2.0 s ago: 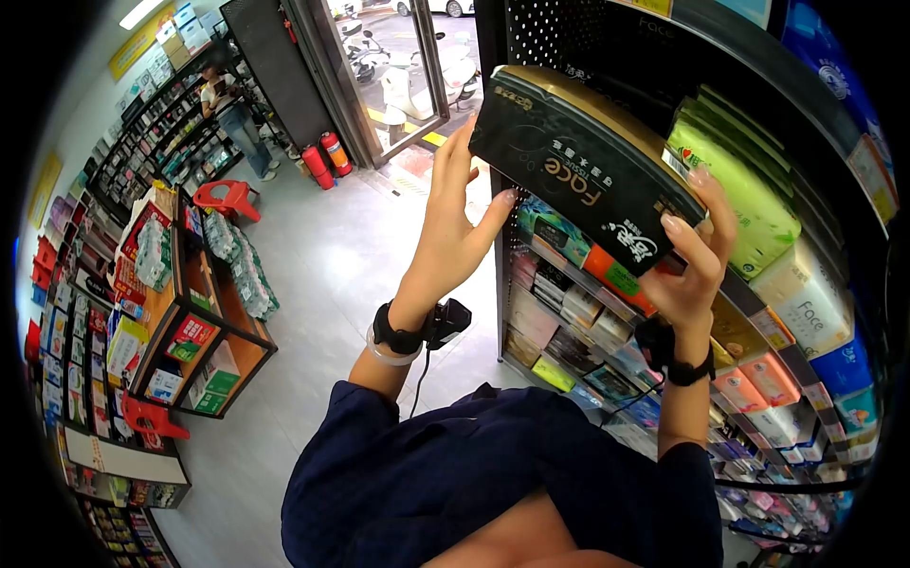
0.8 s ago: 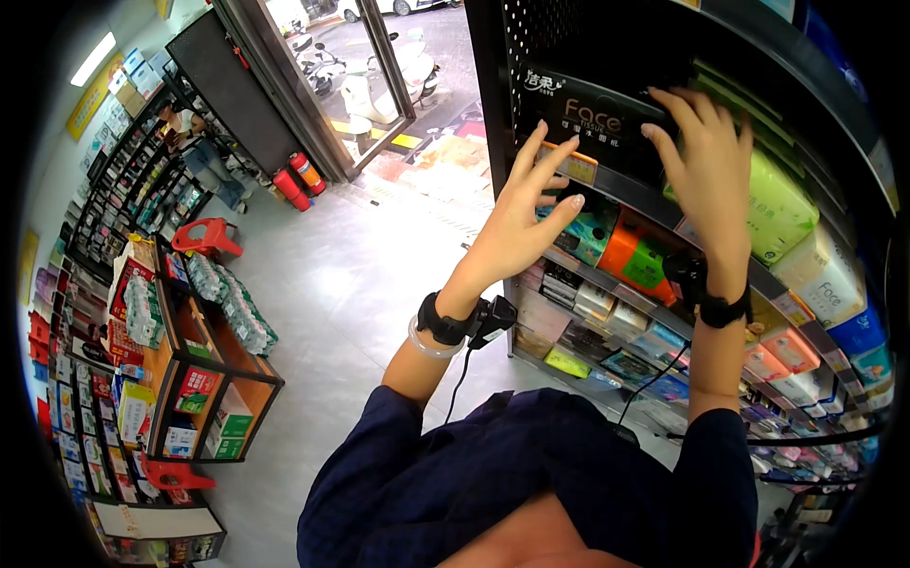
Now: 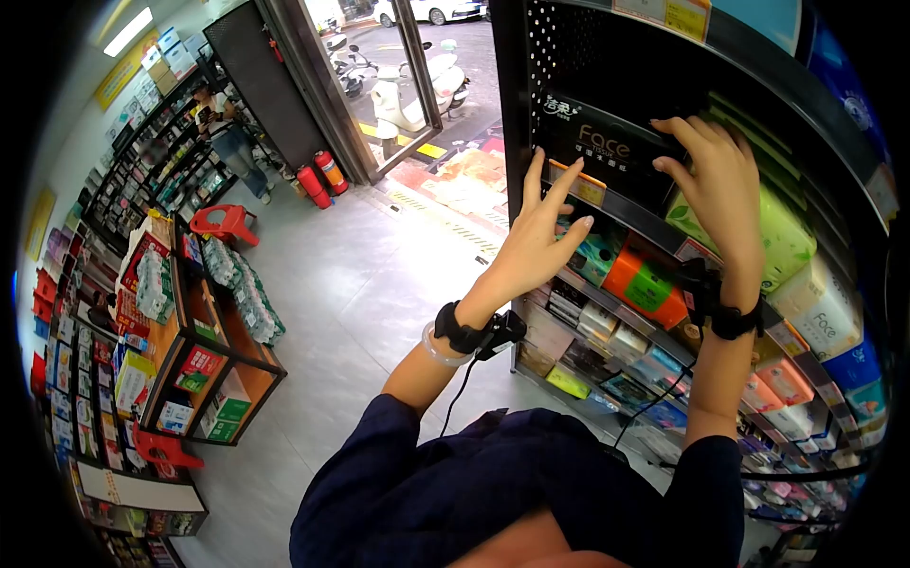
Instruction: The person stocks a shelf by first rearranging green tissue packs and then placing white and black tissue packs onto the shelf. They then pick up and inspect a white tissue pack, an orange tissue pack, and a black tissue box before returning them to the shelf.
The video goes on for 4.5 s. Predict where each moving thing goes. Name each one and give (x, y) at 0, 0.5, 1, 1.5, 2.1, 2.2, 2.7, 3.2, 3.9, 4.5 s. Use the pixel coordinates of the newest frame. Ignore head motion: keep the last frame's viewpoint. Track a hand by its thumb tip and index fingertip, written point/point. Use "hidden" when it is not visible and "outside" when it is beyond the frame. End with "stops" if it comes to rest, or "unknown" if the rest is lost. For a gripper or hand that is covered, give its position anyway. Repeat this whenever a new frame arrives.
left hand: (584, 218)/(577, 162) (588, 192)/(573, 148) (584, 196)/(570, 150) (629, 231)/(643, 178) (658, 237)/(679, 187) (658, 235)/(679, 187) (661, 232)/(678, 186) (663, 231)/(673, 185) (661, 319)/(677, 278) (655, 304)/(664, 287)
right hand: (669, 158)/(668, 127) (696, 163)/(698, 135) (714, 190)/(739, 163) (709, 191)/(739, 166) (704, 185)/(739, 167) (705, 185)/(740, 167) (706, 187)/(741, 172) (706, 187)/(741, 171) (748, 246)/(759, 227) (773, 416)/(772, 407)

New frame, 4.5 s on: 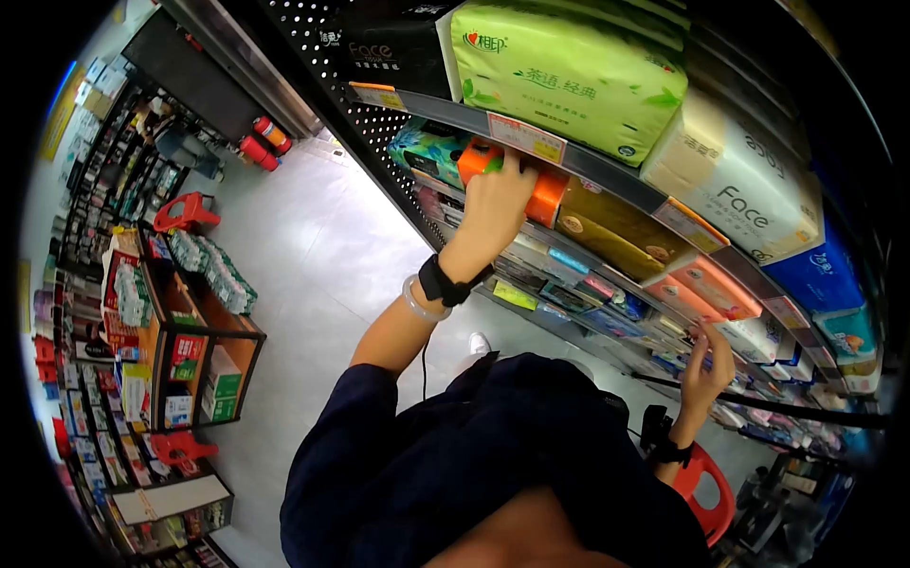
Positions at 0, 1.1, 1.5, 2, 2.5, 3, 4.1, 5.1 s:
orange tissue pack with green label: (512, 180) (576, 417) (528, 401) (532, 358) (593, 414) (592, 422) (465, 454) (518, 454)
left hand: (516, 199)/(523, 179) (574, 417)/(561, 385) (529, 411)/(504, 363) (501, 380)/(495, 338) (565, 442)/(553, 396) (549, 430)/(546, 400) (427, 408)/(462, 382) (483, 413)/(522, 390)
right hand: (702, 334)/(699, 322) (596, 429)/(588, 386) (555, 417)/(536, 366) (565, 397)/(589, 301) (621, 422)/(628, 353) (639, 422)/(638, 363) (433, 493)/(375, 469) (500, 485)/(446, 451)

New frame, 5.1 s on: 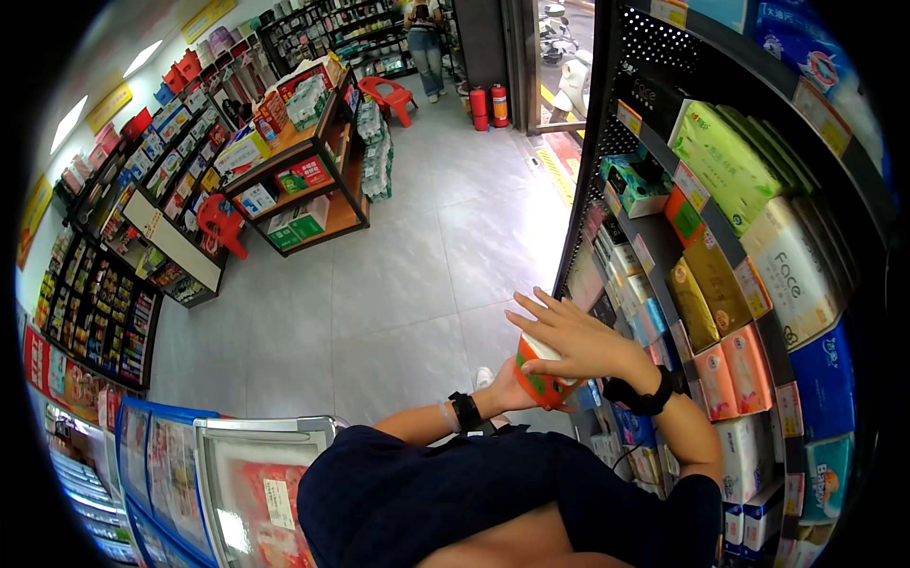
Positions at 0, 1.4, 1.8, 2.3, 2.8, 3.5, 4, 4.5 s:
orange tissue pack with green label: (547, 372) (587, 356) (594, 367) (532, 194) (497, 222) (596, 377) (525, 327) (530, 292)
left hand: (538, 341)/(576, 347) (567, 371)/(574, 310) (571, 381)/(612, 346) (442, 344)/(407, 301) (428, 393)/(398, 361) (572, 385)/(567, 357) (500, 324)/(501, 311) (477, 287)/(487, 273)
right hand: (526, 369)/(514, 314) (618, 324)/(591, 317) (636, 347)/(594, 336) (563, 193)/(533, 187) (529, 214)/(502, 207) (640, 400)/(623, 381) (567, 331)/(575, 298) (535, 307)/(551, 263)

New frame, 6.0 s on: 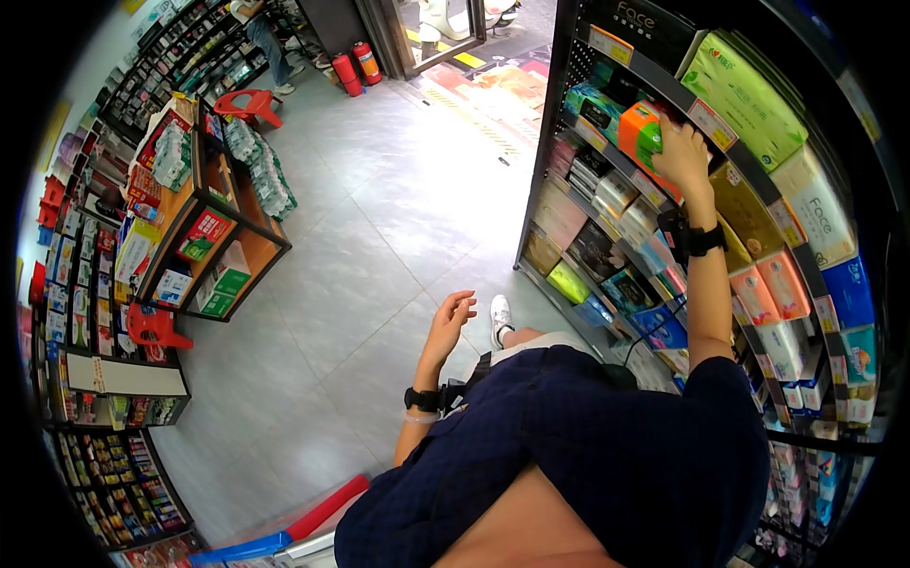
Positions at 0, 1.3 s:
left hand: (466, 301)/(473, 293) (461, 320)/(464, 313)
right hand: (667, 154)/(665, 113) (656, 171)/(663, 128)

